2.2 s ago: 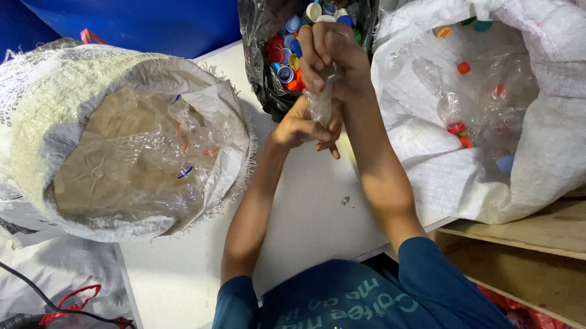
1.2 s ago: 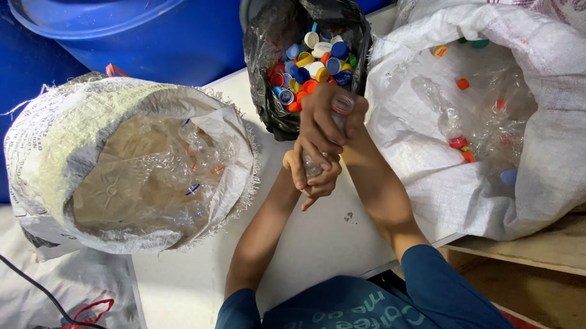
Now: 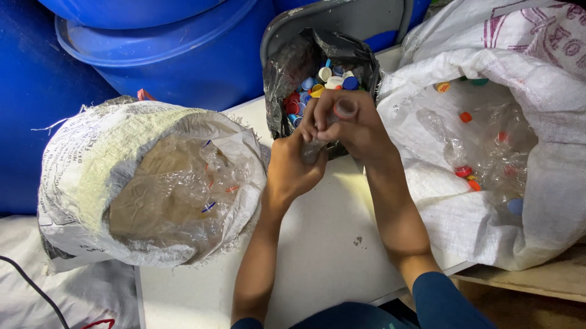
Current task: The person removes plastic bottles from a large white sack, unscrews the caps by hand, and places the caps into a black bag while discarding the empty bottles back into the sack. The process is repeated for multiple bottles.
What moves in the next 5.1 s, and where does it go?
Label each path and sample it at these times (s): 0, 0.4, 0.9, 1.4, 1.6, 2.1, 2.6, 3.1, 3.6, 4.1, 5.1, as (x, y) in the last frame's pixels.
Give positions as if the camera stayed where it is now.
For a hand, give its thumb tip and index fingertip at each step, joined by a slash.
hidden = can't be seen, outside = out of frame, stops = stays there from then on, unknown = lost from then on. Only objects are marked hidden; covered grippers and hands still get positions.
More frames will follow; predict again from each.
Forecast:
clear plastic bottle with orange neck ring: (322, 133) (329, 156) (318, 117) (297, 114) (290, 123) (287, 120) (289, 125) (292, 133) (288, 152) (301, 112) (308, 151)
left hand: (322, 146)/(308, 127) (324, 186)/(328, 167) (322, 143)/(312, 130) (284, 138)/(272, 120) (265, 141)/(263, 121) (268, 138)/(261, 115) (289, 134)/(276, 125) (293, 170)/(288, 118) (281, 183)/(290, 135) (313, 133)/(294, 117) (306, 179)/(317, 132)
right hand: (327, 137)/(326, 129) (342, 180)/(341, 170) (319, 119)/(304, 105) (310, 114)/(312, 101) (305, 111)/(317, 105) (303, 99)/(288, 107) (275, 125)/(275, 79) (275, 134)/(280, 120) (267, 159)/(268, 127) (290, 102)/(309, 85) (306, 157)/(304, 133)

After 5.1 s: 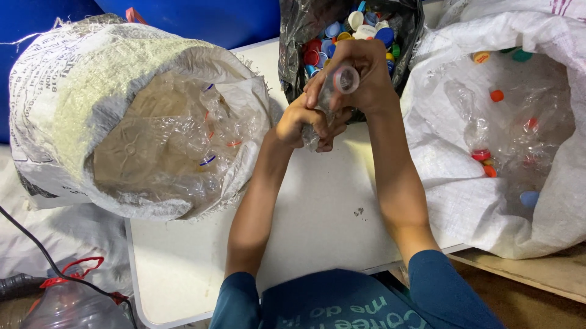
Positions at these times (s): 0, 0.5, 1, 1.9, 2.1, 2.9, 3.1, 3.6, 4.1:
clear plastic bottle with orange neck ring: (329, 102) (348, 57) (338, 50) (273, 74) (240, 93) (218, 100) (213, 101) (202, 105) (198, 110)
left hand: (320, 134)/(339, 82) (353, 94)/(317, 53) (339, 74)/(332, 58) (276, 116)/(239, 78) (245, 121)/(202, 76) (158, 75)/(138, 44) (150, 72)/(137, 40) (168, 72)/(128, 41) (315, 78)/(310, 59)
right hand: (330, 108)/(330, 80) (357, 11)/(366, 6) (347, 16)/(334, 19) (300, 68)/(298, 53) (265, 107)/(261, 78) (178, 117)/(167, 80) (175, 93)/(176, 83) (207, 115)/(190, 74) (319, 102)/(323, 83)

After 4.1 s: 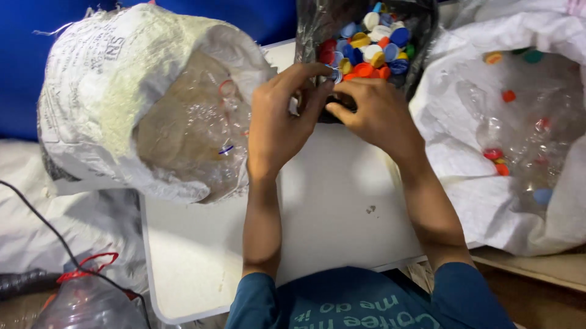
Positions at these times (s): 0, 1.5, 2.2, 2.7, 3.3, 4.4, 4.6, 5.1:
clear plastic bottle with red neck ring: (482, 116) (368, 80) (317, 97) (336, 107) (320, 97) (336, 105) (338, 111) (344, 123)
red bottle cap: (493, 154) hidden hidden hidden hidden (345, 88) (346, 94) (358, 103)
left hand: (329, 82)/(325, 64) (352, 128)/(347, 110) (310, 121)/(297, 109) (328, 126)/(314, 116) (310, 122)/(300, 103) (352, 115)/(334, 83) (348, 121)/(336, 85) (355, 134)/(343, 101)
right hand: (329, 106)/(333, 89) (377, 91)/(399, 39) (334, 102)/(324, 75) (337, 117)/(348, 94) (323, 102)/(338, 88) (352, 83)/(356, 72) (349, 94)/(351, 75) (358, 90)/(365, 110)

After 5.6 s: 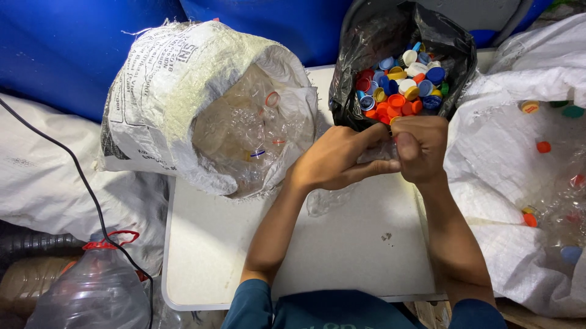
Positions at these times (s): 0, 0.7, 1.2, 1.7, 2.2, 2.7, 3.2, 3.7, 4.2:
clear plastic bottle with red neck ring: (346, 183) (352, 189) (369, 141) (363, 123) (355, 153) (355, 122) stops
red bottle cap: (396, 135) (405, 149) (416, 93) hidden hidden hidden hidden hidden hidden
left hand: (395, 172)/(378, 143) (384, 162)/(389, 167) (377, 110)/(381, 110) (348, 103)/(358, 89) (327, 163)/(350, 114) (354, 117)/(350, 89) (365, 107)/(342, 100) (358, 112)/(344, 96) (356, 118)/(345, 99)
right hand: (396, 131)/(411, 145) (398, 170)/(409, 140) (405, 107)/(414, 84) (374, 116)/(376, 94) (376, 135)/(358, 170) (368, 120)/(353, 149) (367, 115)/(363, 125) (367, 115)/(355, 128) (373, 113)/(357, 140)

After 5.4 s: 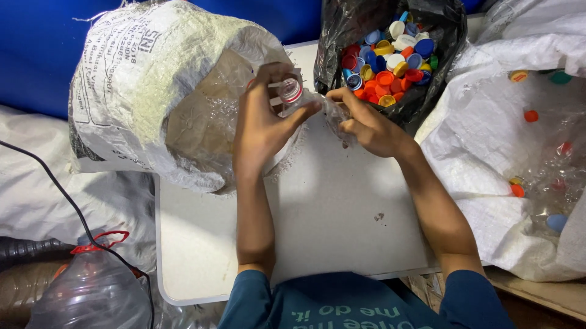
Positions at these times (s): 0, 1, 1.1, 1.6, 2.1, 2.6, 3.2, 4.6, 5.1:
clear plastic bottle with red neck ring: (322, 109) (270, 90) (254, 88) (254, 73) (255, 83) hidden hidden hidden hidden
clear plastic bottle with yellow-orange cap: (522, 87) (522, 87) (522, 87) (522, 87) (522, 87) (522, 87) (535, 98) (537, 105) (496, 108)
left hand: (320, 106)/(296, 78) (203, 80)/(192, 54) (205, 83)/(194, 56) (203, 78)/(205, 58) (188, 83)/(190, 59) (244, 81)/(243, 55) (453, 133)/(456, 118) (460, 156)/(474, 127) (473, 146)/(487, 96)
right hand: (336, 123)/(325, 104) (283, 128)/(279, 108) (269, 113)/(253, 94) (234, 123)/(217, 91) (228, 101)/(213, 87) (230, 109)/(234, 85) (527, 95)/(526, 99) (551, 82)/(552, 95) (514, 110)/(519, 106)

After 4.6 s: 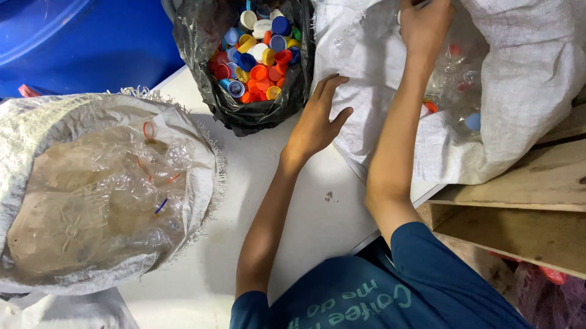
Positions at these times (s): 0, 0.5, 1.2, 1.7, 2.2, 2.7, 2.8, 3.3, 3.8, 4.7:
clear plastic bottle with yellow-orange cap: (403, 18) (345, 57) (232, 122) (206, 182) (193, 159) (188, 137) (184, 142) (201, 156) (198, 123) (206, 177)
left hand: (351, 110)/(346, 78) (346, 102)/(322, 55) (284, 111)/(247, 76) (259, 150)/(241, 123) (256, 136)/(218, 113) (236, 118)/(194, 105) (242, 123)/(205, 115) (246, 135)/(232, 119) (245, 115)/(209, 94) (231, 155)/(240, 125)
right hand: outside/(413, 0) (366, 48)/(370, 40) (233, 62)/(270, 58) (210, 100)/(236, 96) (210, 84)/(232, 89) (196, 81)/(239, 97) (193, 85)/(229, 103) (201, 91)/(244, 105) (209, 78)/(241, 95) (219, 117)/(244, 106)

